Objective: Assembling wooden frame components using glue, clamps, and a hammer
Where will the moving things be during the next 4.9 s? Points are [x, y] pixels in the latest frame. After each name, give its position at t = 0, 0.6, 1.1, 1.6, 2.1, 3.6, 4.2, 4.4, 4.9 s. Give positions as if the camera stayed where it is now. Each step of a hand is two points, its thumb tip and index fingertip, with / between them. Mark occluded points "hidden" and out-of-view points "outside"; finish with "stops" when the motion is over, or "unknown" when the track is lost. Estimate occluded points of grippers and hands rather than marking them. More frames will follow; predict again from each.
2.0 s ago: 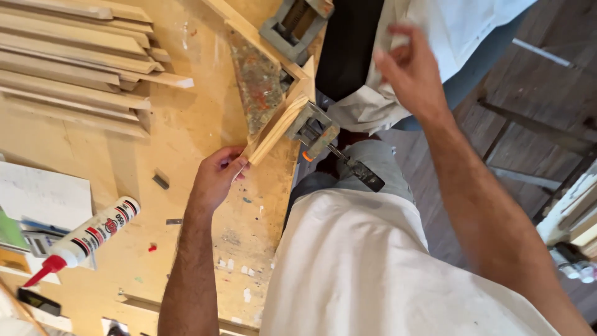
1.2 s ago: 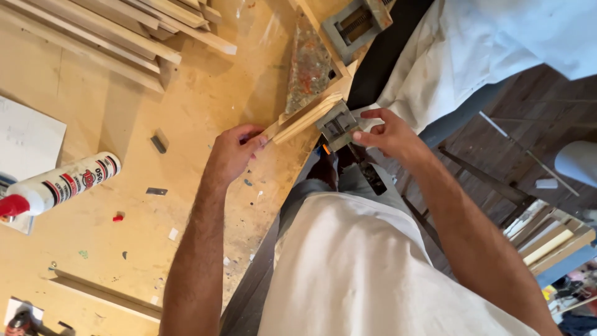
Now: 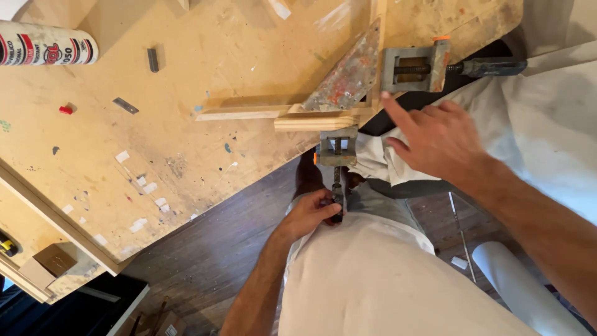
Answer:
grey metal corner clamp: [373, 107] [373, 131] [364, 147] [380, 83] [364, 84] stops
L-shaped wooden frame piece: [371, 110] [371, 138] [357, 151] [385, 79] [376, 79] stops
paint-stained triangular wooden block: [352, 78] [357, 109] [344, 127] [358, 53] [351, 46] stops
short wooden spacer block: [315, 122] [317, 134] [302, 150] [330, 94] stops
small dark strip of nails: [153, 60] [153, 60] [153, 60] [153, 60] [153, 60] [216, 165] stops
left hand: [339, 206]/[338, 205] [336, 204]/[336, 202] [318, 213]/[323, 210] [364, 181]/[352, 162] [158, 86]/[138, 75] [185, 171]/[182, 166] [190, 177]/[185, 170] [188, 175]/[186, 166] [181, 173]/[177, 163]
right hand: [385, 142]/[386, 96] [447, 130]/[475, 126] [434, 143]/[457, 140] unknown

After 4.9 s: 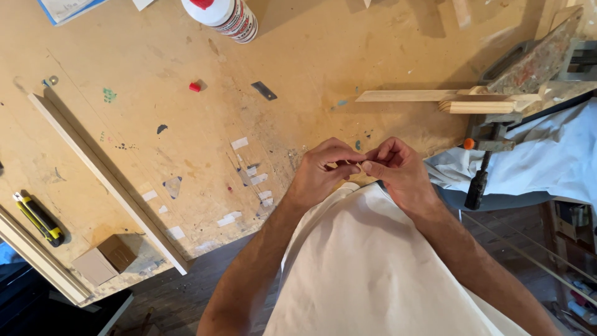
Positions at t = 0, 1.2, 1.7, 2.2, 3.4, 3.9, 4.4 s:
grey metal corner clamp: [522, 103] [522, 103] [522, 103] [522, 103] [504, 129] [536, 97] [576, 52]
L-shaped wooden frame piece: [534, 97] [534, 97] [534, 97] [534, 97] [545, 106] [588, 77] outside
paint-stained triangular wooden block: [538, 63] [538, 63] [538, 63] [538, 63] [552, 80] outside outside
short wooden spacer block: [478, 106] [478, 106] [478, 106] [478, 106] [497, 114] [542, 88] [556, 63]
small dark strip of nails: [358, 163] [335, 100] stops
dark padded chair draped with white cloth: [536, 168] [536, 168] [536, 168] [536, 168] hidden hidden [508, 248]
left hand: [361, 165]/[361, 155] [304, 138]/[301, 138] [314, 134]/[314, 133] [358, 134]/[358, 136] [491, 127]/[489, 126] [542, 98]/[528, 96] [540, 66]/[546, 67]
right hand: [362, 165]/[380, 158] [367, 62]/[380, 59] unknown

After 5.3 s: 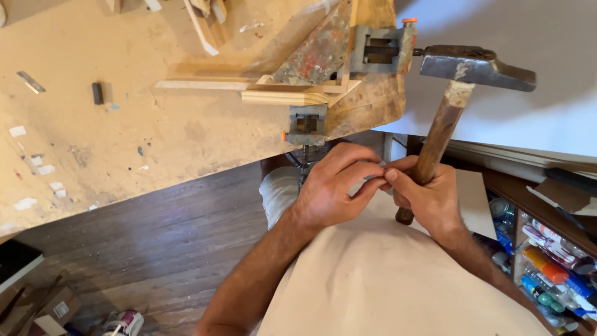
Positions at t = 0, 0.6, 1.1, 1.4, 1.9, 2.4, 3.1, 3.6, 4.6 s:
wooden-handled hammer: [452, 105] [417, 93] [416, 109] [395, 118] [370, 121] [379, 119] [393, 128] [388, 125] [372, 115]
left hand: [383, 174]/[385, 174] [341, 95]/[335, 106] [335, 89]/[337, 103] [338, 87]/[335, 103] [337, 89]/[334, 100] [342, 85]/[335, 100] [344, 89]/[341, 94] [342, 86]/[339, 97] [339, 80]/[338, 99]
right hand: [393, 174]/[386, 172] [391, 148]/[380, 149] [405, 158]/[401, 158] [398, 169]/[407, 144] [382, 172]/[387, 139] [385, 174]/[396, 139] [397, 181]/[409, 150] [396, 178]/[405, 147] [386, 170]/[391, 139]

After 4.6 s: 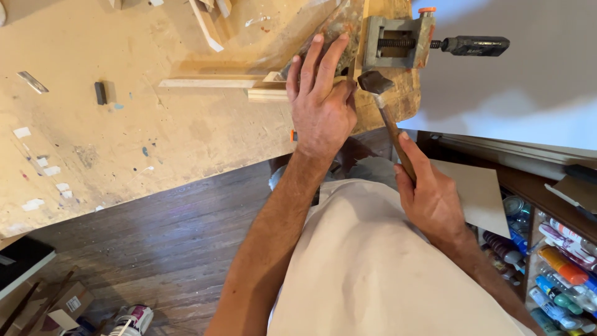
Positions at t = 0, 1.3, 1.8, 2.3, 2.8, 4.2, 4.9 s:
wooden-handled hammer: [385, 114] [383, 114] [401, 115] [404, 119] [443, 131] [364, 119] [336, 63]
left hand: [350, 77]/[349, 97] [348, 73]/[348, 99] [350, 79]/[345, 101] [353, 100]/[346, 49] [355, 102]/[346, 47] [374, 193]/[388, 189] [317, 56]/[318, 88]
right hand: [400, 171]/[405, 139] [399, 170]/[403, 137] [408, 176]/[423, 141] [411, 180]/[427, 146] [430, 172]/[428, 164] [386, 172]/[394, 176] [390, 159]/[408, 163]

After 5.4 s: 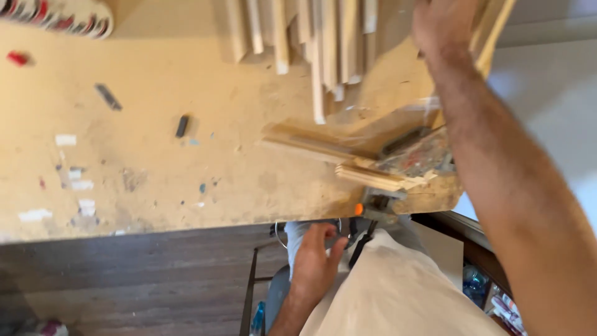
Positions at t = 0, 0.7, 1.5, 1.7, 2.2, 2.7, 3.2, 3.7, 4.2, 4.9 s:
grey metal corner clamp: [401, 177] [405, 167] [402, 174] [395, 169] [394, 163] [398, 173] [398, 172] [403, 168] stops
L-shaped wooden frame piece: [359, 159] [412, 178] [403, 182] [403, 182] [403, 182] [403, 182] [403, 182] [403, 182] [403, 180] [440, 194]
paint-stained triangular wooden block: [424, 157] [413, 163] [420, 185] [420, 185] [420, 185] [420, 185] [420, 185] [405, 174] [397, 125] [397, 85]
short wooden spacer block: [371, 178] [362, 176] [355, 177] stops
wooden-handled hammer: [426, 118] [403, 38] stops
left hand: [342, 240]/[333, 232] [365, 253]/[352, 241] [362, 272]/[339, 247] [333, 258]/[332, 246] [336, 254]/[327, 247] [327, 250]/[322, 252] [387, 205]/[353, 194] [399, 218]/[380, 202] [404, 190]/[380, 168] [425, 231]/[424, 199]
right hand: outside/[422, 9] [483, 177]/[491, 174] [506, 179]/[496, 201] [499, 180]/[493, 190] [491, 187]/[493, 183] [484, 204]/[505, 187] [424, 186]/[455, 159] [416, 194]/[420, 155] [443, 142]/[450, 115] [545, 165]/[517, 133]

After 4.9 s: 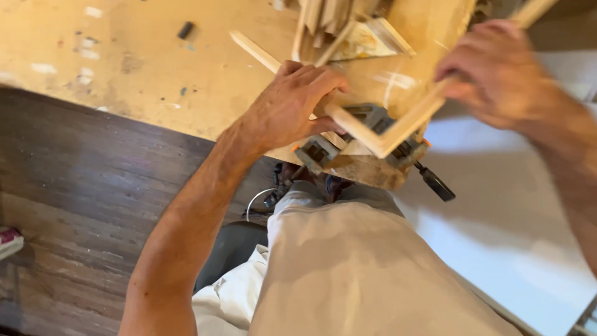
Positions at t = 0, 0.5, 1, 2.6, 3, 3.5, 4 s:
L-shaped wooden frame piece: [381, 149] [319, 58] [225, 102] hidden outside outside outside
left hand: [341, 136]/[342, 94] [260, 117]/[268, 111] [134, 108]/[146, 101] outside outside outside outside
right hand: [446, 95]/[439, 79] [380, 112]/[385, 118] [144, 92]/[169, 65] outside outside outside outside

